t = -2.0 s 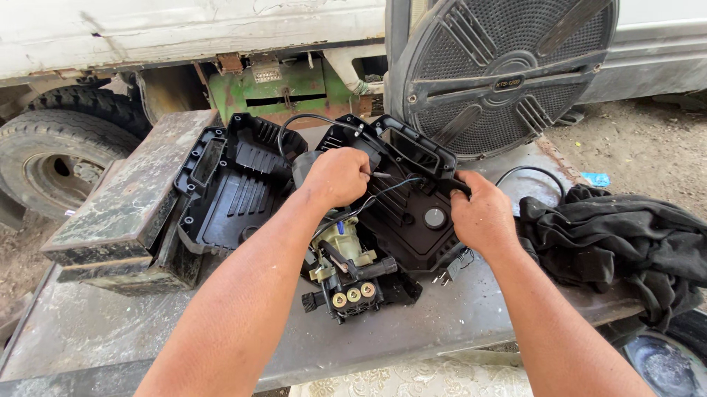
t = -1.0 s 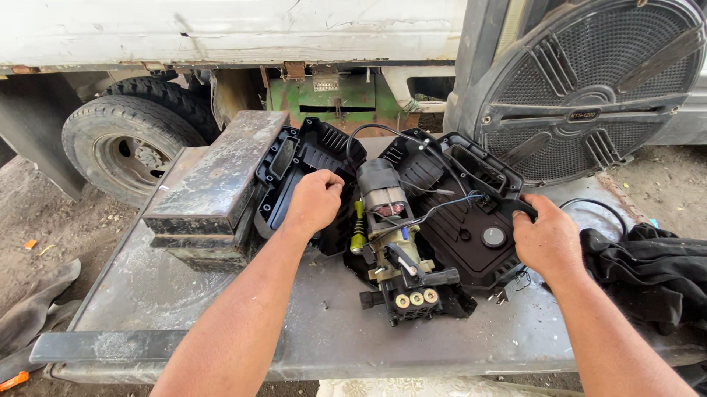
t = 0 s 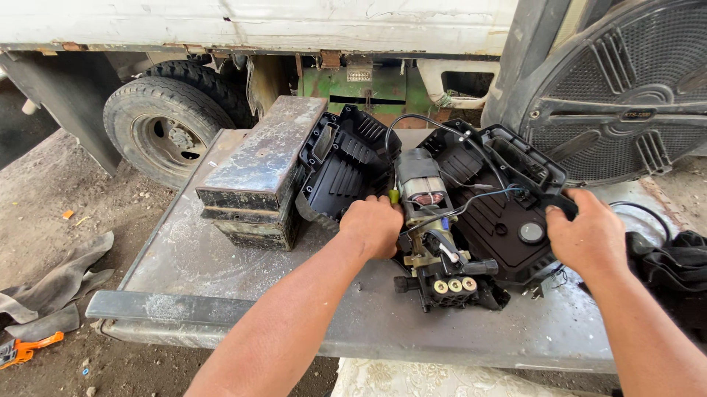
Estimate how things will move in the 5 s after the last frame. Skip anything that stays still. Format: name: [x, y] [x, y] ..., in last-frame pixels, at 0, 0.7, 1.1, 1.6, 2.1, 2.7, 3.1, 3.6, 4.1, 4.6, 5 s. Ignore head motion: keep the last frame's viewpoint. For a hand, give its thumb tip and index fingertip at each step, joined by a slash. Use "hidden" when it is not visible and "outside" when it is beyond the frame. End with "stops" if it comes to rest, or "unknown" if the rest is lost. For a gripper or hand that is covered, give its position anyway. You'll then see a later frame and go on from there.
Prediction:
green and black screwdriver: [394, 196] [392, 194] [390, 184] [384, 187] [375, 192] [381, 184] [385, 178] [393, 198] [412, 215] [415, 244] [416, 281]
left hand: [387, 243]/[388, 215] [397, 226]/[375, 209] [392, 201]/[372, 202] [377, 187]/[383, 194] [392, 212]/[386, 212] [401, 210]/[393, 201] [399, 200]/[389, 197] [407, 226]/[403, 210] [427, 233]/[410, 209] [431, 267]/[414, 242] [430, 304]/[411, 276]
right hand: [550, 208]/[567, 192] [430, 247]/[431, 223] [451, 210]/[448, 192] [444, 224]/[467, 222] [494, 221]/[479, 205] [452, 231]/[445, 199] [444, 182]/[444, 176] [434, 204]/[448, 170] [420, 223]/[431, 183] [424, 230]/[434, 183] [429, 231]/[428, 187]

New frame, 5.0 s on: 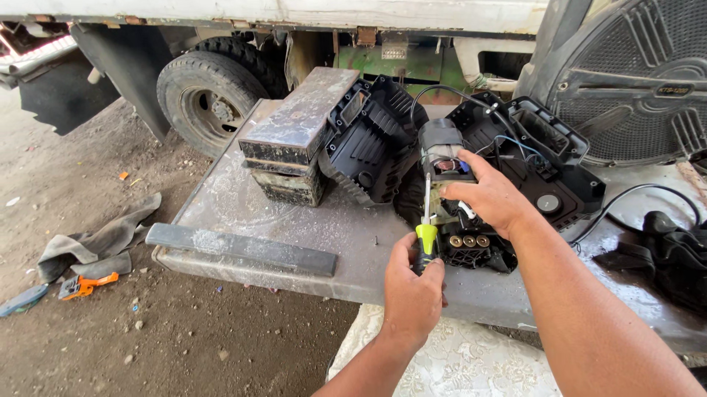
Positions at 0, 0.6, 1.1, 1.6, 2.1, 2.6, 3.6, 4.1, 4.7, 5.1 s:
green and black screwdriver: [426, 233] [417, 231] [402, 192] [400, 217] [403, 218] [403, 217] [399, 208] [424, 140] [400, 175] [411, 151]
motor and pump assembly: [455, 196] [446, 194] [446, 177] [439, 173] [443, 178] [445, 179] [444, 176] [445, 177] [438, 177] [444, 169]
left hand: [439, 259]/[423, 235] [432, 261]/[417, 234] [417, 213]/[402, 193] [402, 244]/[394, 221] [403, 246]/[393, 220] [401, 244]/[391, 219] [394, 234]/[389, 211] [426, 166]/[413, 141] [401, 196]/[392, 180] [424, 177]/[406, 158]
right hand: [444, 193]/[447, 155] [429, 218]/[448, 172] [435, 180]/[451, 155] [425, 154]/[451, 144] [429, 155]/[464, 136] [435, 153]/[464, 143] [432, 150]/[477, 141] [431, 156]/[471, 139] [420, 166]/[445, 145] [440, 174]/[478, 133]

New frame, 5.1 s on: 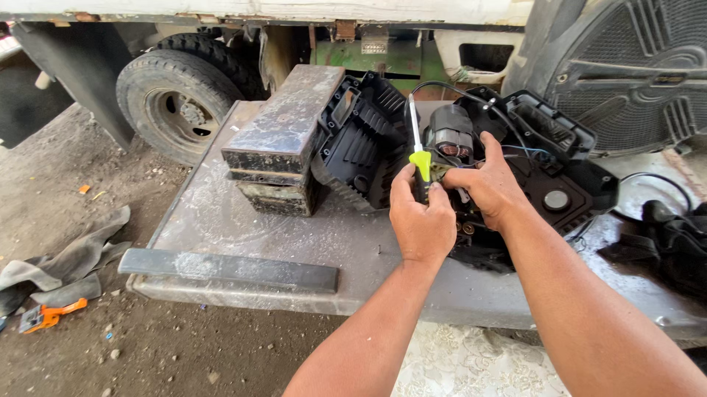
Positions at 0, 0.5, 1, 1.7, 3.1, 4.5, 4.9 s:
green and black screwdriver: [420, 160] [427, 142] [421, 187] stops
motor and pump assembly: [453, 176] [453, 169] [447, 164] stops
left hand: [435, 187]/[413, 167] [434, 161]/[421, 145] [422, 209]/[410, 189] [421, 212]/[410, 195] [421, 212]/[410, 194] [430, 203]/[413, 192] [427, 225]/[412, 191]
right hand: [450, 182]/[484, 137] [452, 164]/[469, 135] [453, 157]/[464, 130] [453, 158]/[462, 136] [453, 159]/[462, 136] [456, 164]/[463, 137] [455, 165]/[462, 138]

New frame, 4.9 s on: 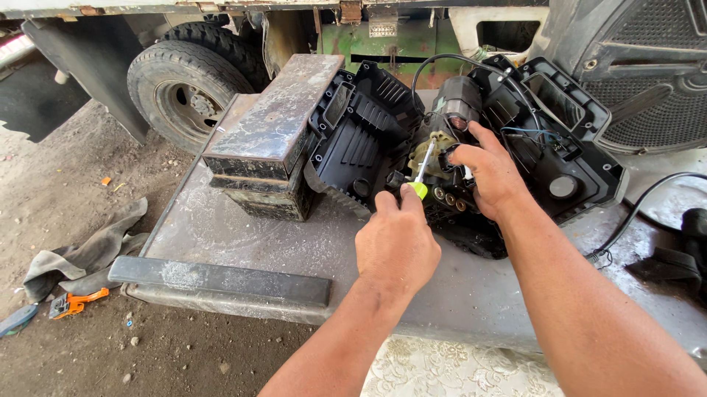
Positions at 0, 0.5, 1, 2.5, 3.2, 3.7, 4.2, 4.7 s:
green and black screwdriver: [416, 189] [407, 189] [418, 189] [429, 188] [389, 169] [384, 164] [411, 183] [431, 188]
motor and pump assembly: [445, 157] [446, 153] [447, 155] [445, 154] [444, 161] [439, 157] [485, 193] [481, 206]
left hand: [421, 226]/[404, 188] [407, 211]/[386, 203] [422, 220]/[412, 200] [430, 206]/[416, 193] [399, 200]/[382, 186] [398, 192]/[378, 176] [423, 218]/[401, 188] [442, 214]/[431, 187]
right hand: [455, 157]/[464, 125] [459, 158]/[465, 123] [460, 160]/[463, 125] [460, 160]/[463, 125] [460, 163]/[463, 131] [450, 165]/[460, 189] [524, 177]/[526, 184] [522, 221]/[530, 211]

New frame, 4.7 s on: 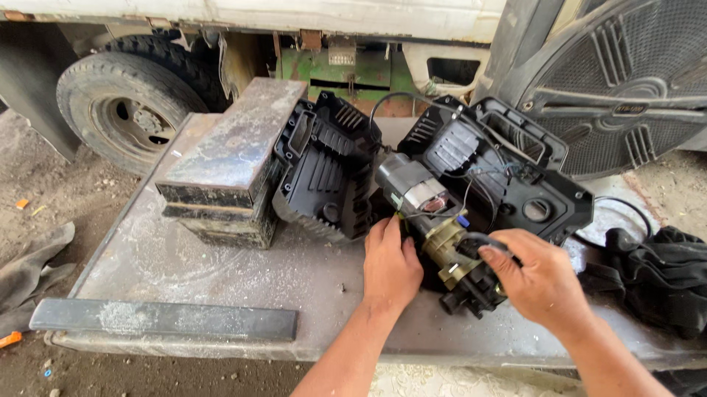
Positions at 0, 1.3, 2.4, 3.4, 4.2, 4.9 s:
green and black screwdriver: [398, 217] [407, 213] [415, 240] [423, 223] stops
motor and pump assembly: [444, 235] [447, 236] [451, 194] [429, 153] [438, 136] [447, 140]
left hand: [407, 242]/[397, 215] [430, 242]/[404, 202] [437, 251]/[407, 205] [455, 178]/[401, 139] [440, 175]/[400, 110] [416, 153]/[411, 126]
right hand: [482, 249]/[487, 240] [476, 321]/[483, 240] [479, 184]/[479, 177] [467, 149]/[460, 146] [422, 174]/[465, 81] [442, 172]/[480, 92]

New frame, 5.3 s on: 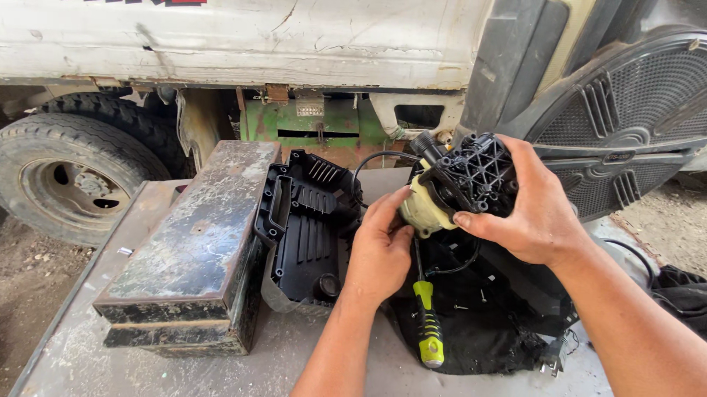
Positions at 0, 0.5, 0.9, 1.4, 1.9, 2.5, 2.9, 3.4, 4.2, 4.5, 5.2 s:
green and black screwdriver: [424, 296] [424, 296] [429, 293] [382, 212] [416, 151] [435, 162] [435, 163] [429, 156] [435, 159] [432, 164] [429, 160]
motor and pump assembly: [455, 187] [448, 183] [441, 184] [446, 183] stops
left hand: [409, 227]/[408, 188] [408, 286]/[423, 258] [430, 360]/[448, 345] [341, 159]/[323, 133] [426, 81]/[399, 52] [456, 103]/[433, 70] [456, 112]/[440, 71] [449, 96]/[424, 65] [461, 92]/[423, 72] [458, 97]/[418, 75] [451, 90]/[415, 69]
right hand: [466, 219]/[494, 142] [465, 212]/[491, 120] [452, 214]/[484, 122] [453, 217]/[485, 122] stops

